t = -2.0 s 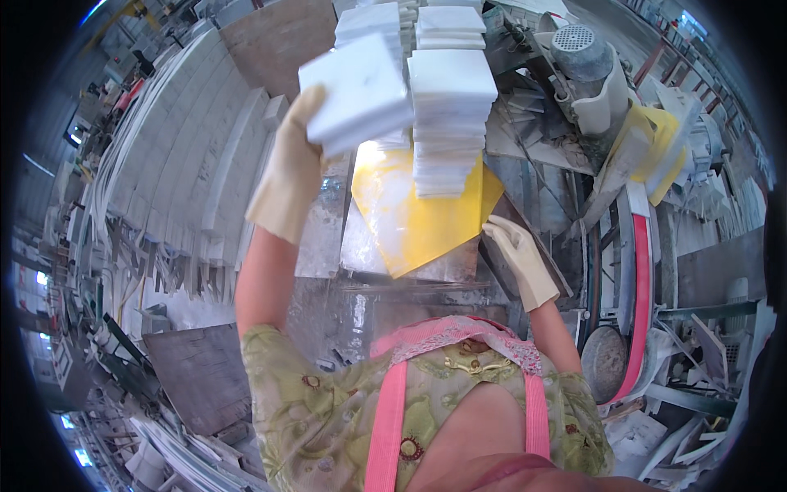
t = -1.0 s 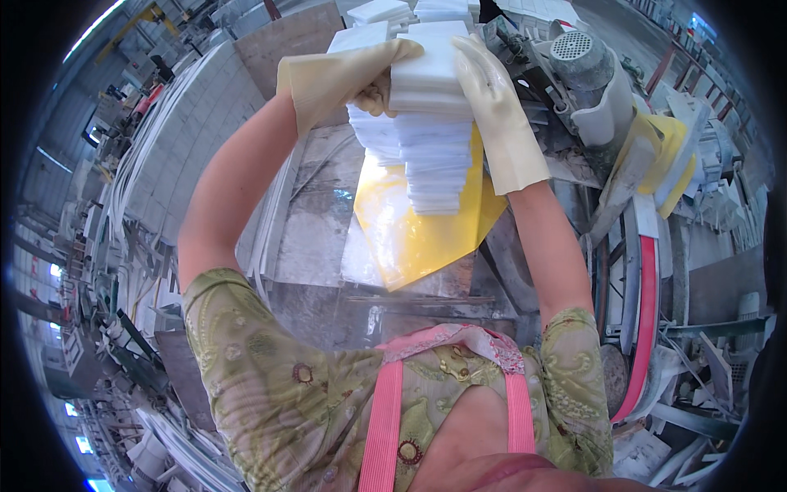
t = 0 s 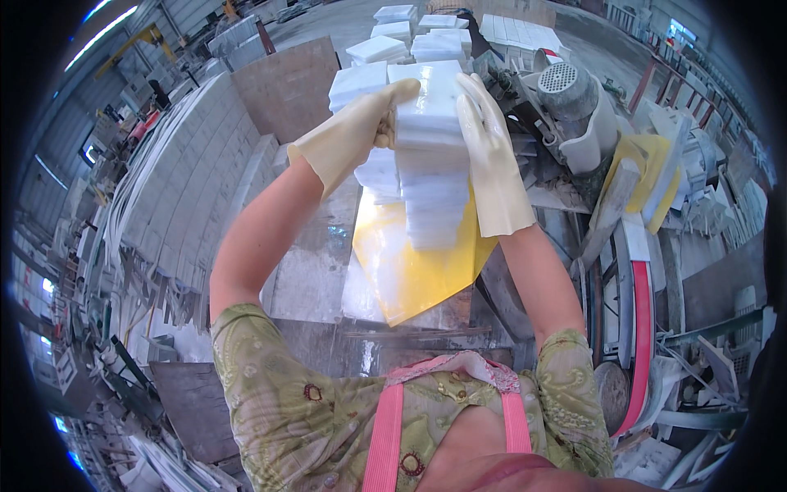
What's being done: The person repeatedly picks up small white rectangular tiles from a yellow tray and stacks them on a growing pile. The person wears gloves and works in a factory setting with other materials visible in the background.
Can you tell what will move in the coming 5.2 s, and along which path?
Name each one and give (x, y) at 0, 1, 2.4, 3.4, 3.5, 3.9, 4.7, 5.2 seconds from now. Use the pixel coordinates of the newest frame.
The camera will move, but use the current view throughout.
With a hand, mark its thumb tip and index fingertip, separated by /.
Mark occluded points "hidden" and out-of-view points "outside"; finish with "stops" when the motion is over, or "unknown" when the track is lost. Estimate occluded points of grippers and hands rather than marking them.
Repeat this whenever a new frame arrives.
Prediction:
small stack of white square tiles: (429, 105) (439, 54) hidden hidden hidden hidden hidden hidden
left hand: (421, 85)/(411, 116) (419, 56)/(406, 64) (399, 30)/(403, 11) (482, 317)/(487, 309) (480, 318)/(484, 311) (468, 320)/(473, 310) (477, 305)/(469, 308) (480, 304)/(471, 305)
right hand: (461, 103)/(462, 81) (455, 48)/(452, 39) (574, 222)/(572, 212) (605, 346)/(607, 346) (606, 342)/(606, 343) (596, 351)/(600, 358) (608, 336)/(617, 340) (609, 335)/(615, 341)

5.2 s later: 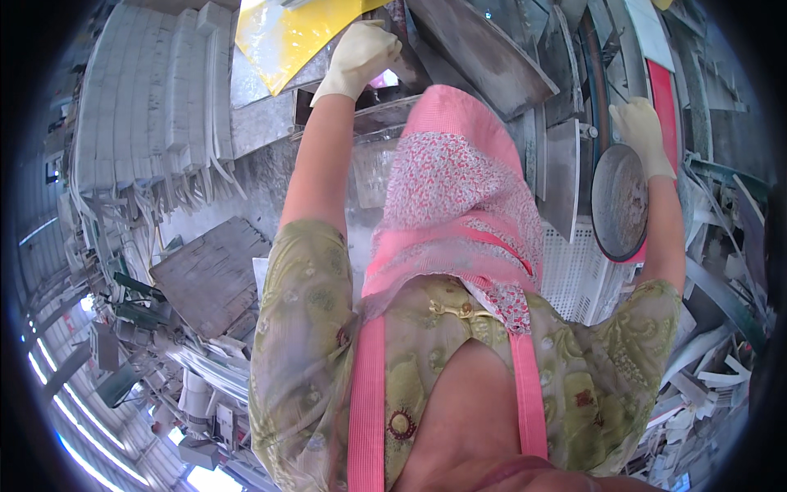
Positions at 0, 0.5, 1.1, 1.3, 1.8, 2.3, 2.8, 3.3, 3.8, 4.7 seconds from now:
left hand: (395, 49)/(385, 53) (405, 44)/(392, 44) (397, 43)/(382, 44) (390, 42)/(383, 39) (387, 44)/(375, 48) (382, 47)/(369, 54) (385, 56)/(381, 56) (390, 55)/(385, 59) stops
right hand: (611, 105)/(622, 119) (621, 132)/(625, 130) (619, 129)/(622, 129) (612, 121)/(617, 121) (603, 111)/(609, 120) (597, 106)/(606, 113) (606, 105)/(615, 116) stops

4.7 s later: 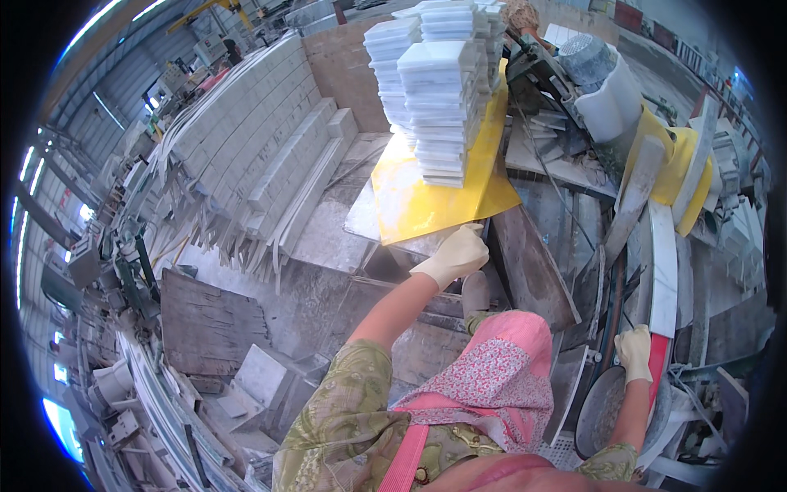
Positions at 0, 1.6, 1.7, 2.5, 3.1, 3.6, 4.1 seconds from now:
right hand: (619, 335)/(623, 344) (619, 334)/(623, 343) (619, 334)/(623, 343) (619, 335)/(624, 342) (619, 335)/(624, 343) (619, 333)/(623, 341) (662, 386)/(678, 373)

